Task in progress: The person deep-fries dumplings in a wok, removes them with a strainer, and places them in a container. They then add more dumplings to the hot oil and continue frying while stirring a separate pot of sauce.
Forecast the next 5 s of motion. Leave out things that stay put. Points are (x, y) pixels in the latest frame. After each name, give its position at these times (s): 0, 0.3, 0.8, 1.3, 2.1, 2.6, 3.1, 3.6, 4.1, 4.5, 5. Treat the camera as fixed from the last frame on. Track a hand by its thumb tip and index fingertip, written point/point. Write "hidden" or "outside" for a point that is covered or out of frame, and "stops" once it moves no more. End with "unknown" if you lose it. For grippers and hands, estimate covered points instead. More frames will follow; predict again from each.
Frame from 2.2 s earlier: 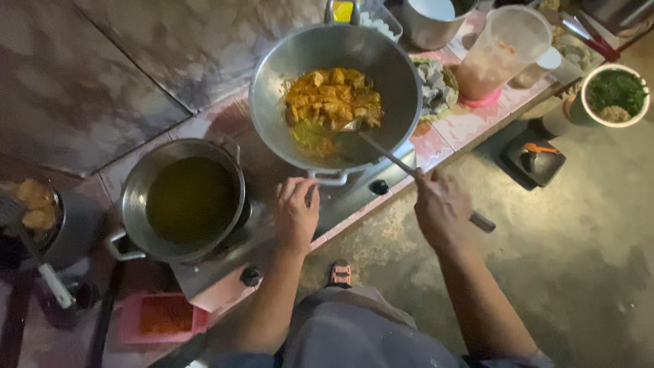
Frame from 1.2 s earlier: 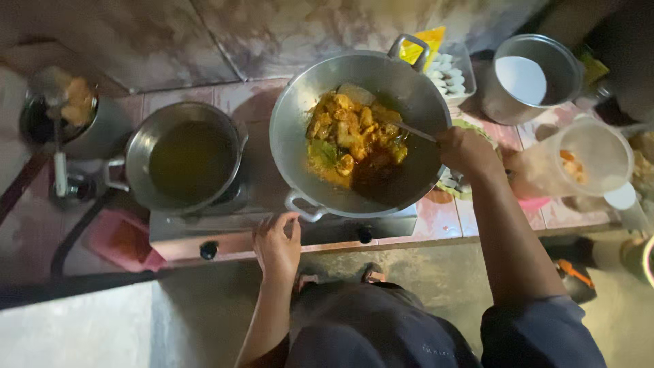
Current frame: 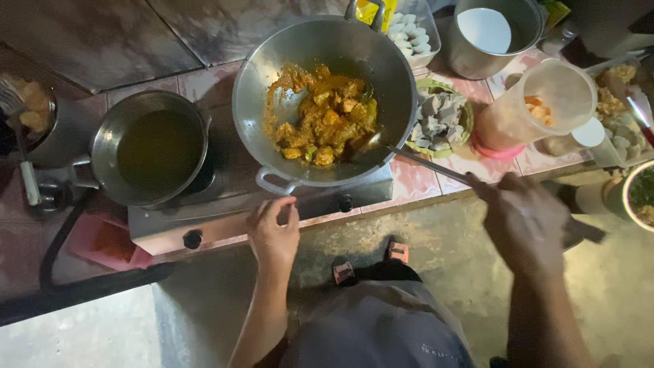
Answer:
long-handled metal spatula: (468, 181) (409, 168) (452, 142) stops
green scalloped plastic bowl: (438, 119) (438, 119) (438, 119) (431, 124) (498, 58) (377, 33) (324, 35) (323, 23) (306, 58) (276, 82) (246, 101)
left hand: (295, 208)/(292, 200) (376, 250)/(379, 241) (466, 209)/(459, 179) (461, 198)/(463, 186) (411, 95)/(393, 74) (313, 36)/(309, 61) (275, 50)/(261, 67) (267, 56)/(263, 68) (258, 65)/(266, 59) (232, 90)/(225, 82) (213, 116)/(198, 105)
right hand: (497, 198)/(469, 180) (424, 187)/(411, 168) (497, 156)/(476, 149) (458, 126)/(454, 128) (534, 95)/(531, 72) (440, 36)/outside (383, 25)/outside (381, 17)/outside (359, 17)/outside (290, 106)/(269, 83) (289, 98)/(266, 58)

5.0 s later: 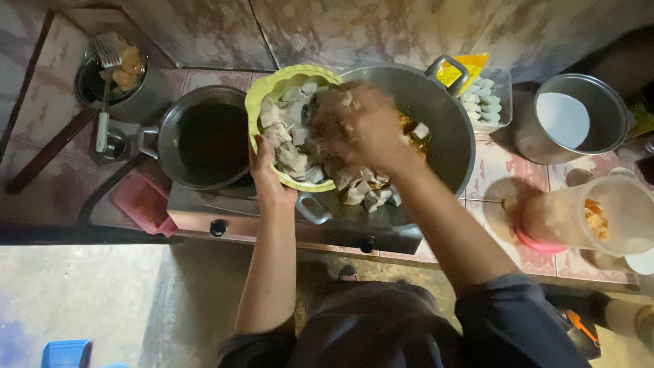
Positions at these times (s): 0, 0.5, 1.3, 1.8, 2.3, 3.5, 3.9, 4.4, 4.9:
green scalloped plastic bowl: (301, 129) (296, 132) (319, 124) (302, 121) (307, 127) (301, 132) (301, 137) (293, 135) (289, 147)
left hand: (265, 139)/(257, 123) (259, 145)/(248, 127) (275, 128)/(273, 116) (260, 133)/(257, 118) (266, 139)/(257, 122) (266, 146)/(247, 128) (258, 154)/(264, 143) (252, 156)/(251, 145) (233, 181)/(251, 155)
right hand: (337, 143)/(329, 105) (364, 129)/(348, 98) (318, 173)/(311, 158) (344, 145)/(324, 124) (320, 167)/(302, 145) (334, 161)/(335, 111) (341, 157)/(332, 122) (341, 142)/(328, 124) (420, 128)/(420, 119)

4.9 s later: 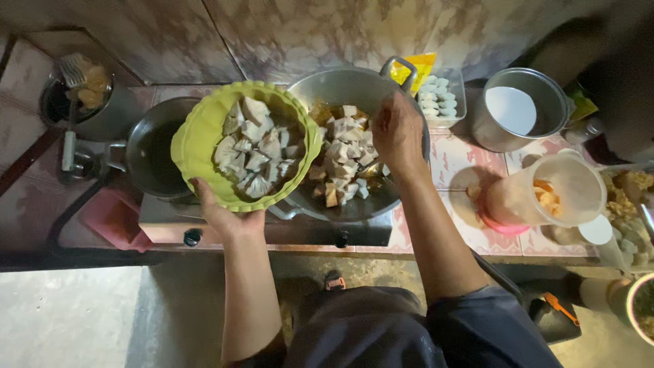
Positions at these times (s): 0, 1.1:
green scalloped plastic bowl: (248, 146) (483, 193)
left hand: (193, 181)/(211, 156) (416, 240)/(389, 209)
right hand: (373, 122)/(372, 114) (515, 218)/(506, 209)

